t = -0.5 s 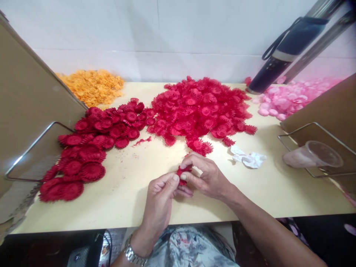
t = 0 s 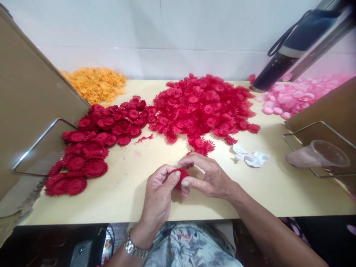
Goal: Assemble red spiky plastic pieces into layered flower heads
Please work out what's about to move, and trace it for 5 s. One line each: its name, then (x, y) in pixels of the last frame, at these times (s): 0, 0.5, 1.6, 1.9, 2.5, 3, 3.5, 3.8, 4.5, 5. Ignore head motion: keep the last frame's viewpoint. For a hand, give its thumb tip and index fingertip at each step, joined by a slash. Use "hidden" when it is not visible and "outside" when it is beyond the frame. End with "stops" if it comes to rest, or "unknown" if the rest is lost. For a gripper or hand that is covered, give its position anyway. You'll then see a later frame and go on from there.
stack of red spiky flower pieces: (180, 177) (183, 176) (180, 179) (186, 176) (183, 176) (188, 180) (180, 178) (182, 183) (175, 176) (173, 176)
left hand: (183, 171)/(182, 177) (184, 168)/(181, 181) (182, 164)/(178, 179) (188, 174)/(187, 181) (184, 170)/(180, 179) (187, 175)/(187, 184) (185, 170)/(180, 180) (184, 169)/(183, 185) (177, 173)/(178, 177) (176, 173)/(176, 176)
right hand: (182, 182)/(180, 167) (182, 175)/(188, 178) (186, 169)/(188, 172) (194, 161)/(196, 171) (203, 159)/(198, 160) (193, 170)/(197, 178) (204, 160)/(201, 161) (184, 180)/(191, 184) (202, 176)/(199, 175) (204, 158)/(199, 163)

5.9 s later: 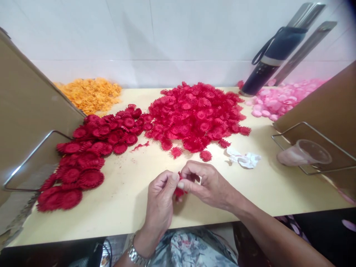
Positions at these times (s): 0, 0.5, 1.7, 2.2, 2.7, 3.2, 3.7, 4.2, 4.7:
stack of red spiky flower pieces: (180, 186) (182, 180) (183, 181) (180, 187) (185, 183) (180, 183) (183, 193) (178, 188) (180, 178)
left hand: (179, 173)/(178, 187) (182, 178)/(182, 182) (185, 179)/(183, 184) (176, 174)/(177, 192) (188, 186)/(186, 193) (182, 180)/(179, 191) (180, 185)/(181, 199) (181, 179)/(178, 192) (179, 169)/(181, 185)
right hand: (180, 181)/(186, 185) (211, 144)/(212, 151) (206, 151)/(204, 151) (182, 180)/(184, 185) (190, 173)/(190, 182) (201, 163)/(197, 163) (196, 170)/(198, 179) (206, 159)/(210, 170) (210, 157)/(209, 162)

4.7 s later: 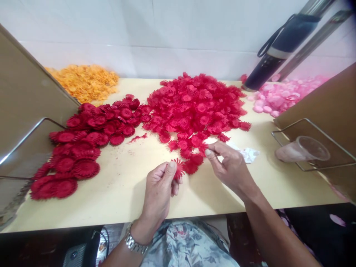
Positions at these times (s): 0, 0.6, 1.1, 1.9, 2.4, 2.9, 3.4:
left hand: (176, 162)/(178, 177) (173, 168)/(184, 178) (151, 170)/(160, 180) (87, 171)/(88, 170) (79, 174)/(78, 168) (71, 191)/(49, 182) (86, 181)/(64, 170)
right hand: (208, 151)/(207, 155) (200, 152)/(198, 147) (196, 147)/(188, 145) (189, 157)/(184, 154) (189, 160)/(184, 159) unknown

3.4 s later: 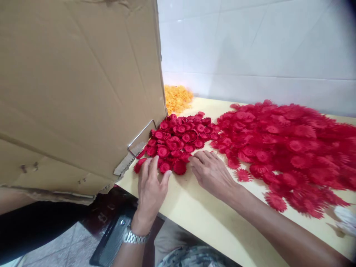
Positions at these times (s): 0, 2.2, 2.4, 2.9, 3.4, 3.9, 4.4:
thick stack of dark red spiky flower pieces: hidden (321, 225) (328, 227) (308, 219) (302, 216) (284, 218) hidden
left hand: (167, 170)/(158, 156) (332, 217)/(330, 218) (315, 201)/(343, 219) (289, 198)/(330, 219) (288, 203)/(321, 219) (289, 201)/(302, 221) (316, 205)/(315, 197)
right hand: (194, 165)/(192, 167) outside unknown

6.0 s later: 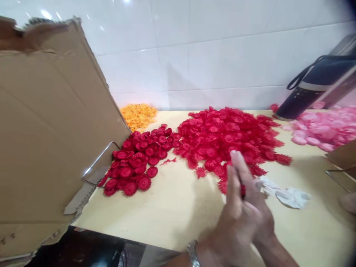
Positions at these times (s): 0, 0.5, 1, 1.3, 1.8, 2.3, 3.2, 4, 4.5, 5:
thick stack of dark red spiky flower pieces: (243, 191) (231, 184) (232, 193) (233, 198) (224, 200) (225, 203) (221, 204) (218, 218) (211, 197) (216, 185)
left hand: (244, 194)/(231, 166) (229, 185)/(229, 165) (232, 186)/(244, 172) (219, 175)/(235, 176) (210, 174)/(223, 170) (233, 204)/(234, 197) (232, 206)/(230, 207) (219, 195)/(219, 217) (220, 191)/(217, 200) (219, 166)/(217, 182)
right hand: (253, 180)/(239, 155) (240, 178)/(229, 156) (244, 169)/(235, 151) (248, 172)/(229, 160) (228, 205)/(226, 190) (236, 198)/(229, 200) (229, 192)/(227, 200) (217, 201)/(219, 207) (240, 168)/(233, 160) (216, 173)/(216, 177)

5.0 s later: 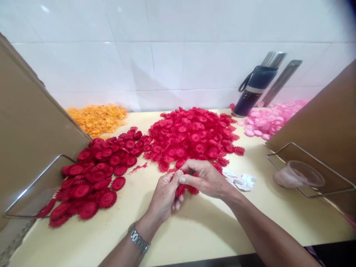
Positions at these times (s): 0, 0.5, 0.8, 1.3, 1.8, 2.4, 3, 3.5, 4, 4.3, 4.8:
thick stack of dark red spiky flower pieces: (180, 188) (178, 181) (174, 182) (180, 190) (175, 183) (183, 187) (177, 182) (172, 180) (177, 183) (175, 184) (180, 187)
left hand: (183, 169)/(183, 184) (188, 179)/(186, 183) (181, 173)/(177, 185) (184, 173)/(181, 189) (183, 175)/(179, 185) (191, 180)/(189, 190) (186, 179)/(183, 179) (181, 174)/(178, 179) (184, 178)/(183, 179) (182, 175)/(179, 185) (183, 175)/(181, 188)
right hand: (179, 177)/(180, 181) (200, 156)/(193, 154) (192, 164)/(188, 162) (193, 162)/(190, 165) (180, 178)/(178, 174) (186, 167)/(196, 180) (182, 172)/(188, 182) (188, 171)/(184, 159) (202, 159)/(195, 151) (183, 176)/(183, 172) (198, 158)/(195, 161)

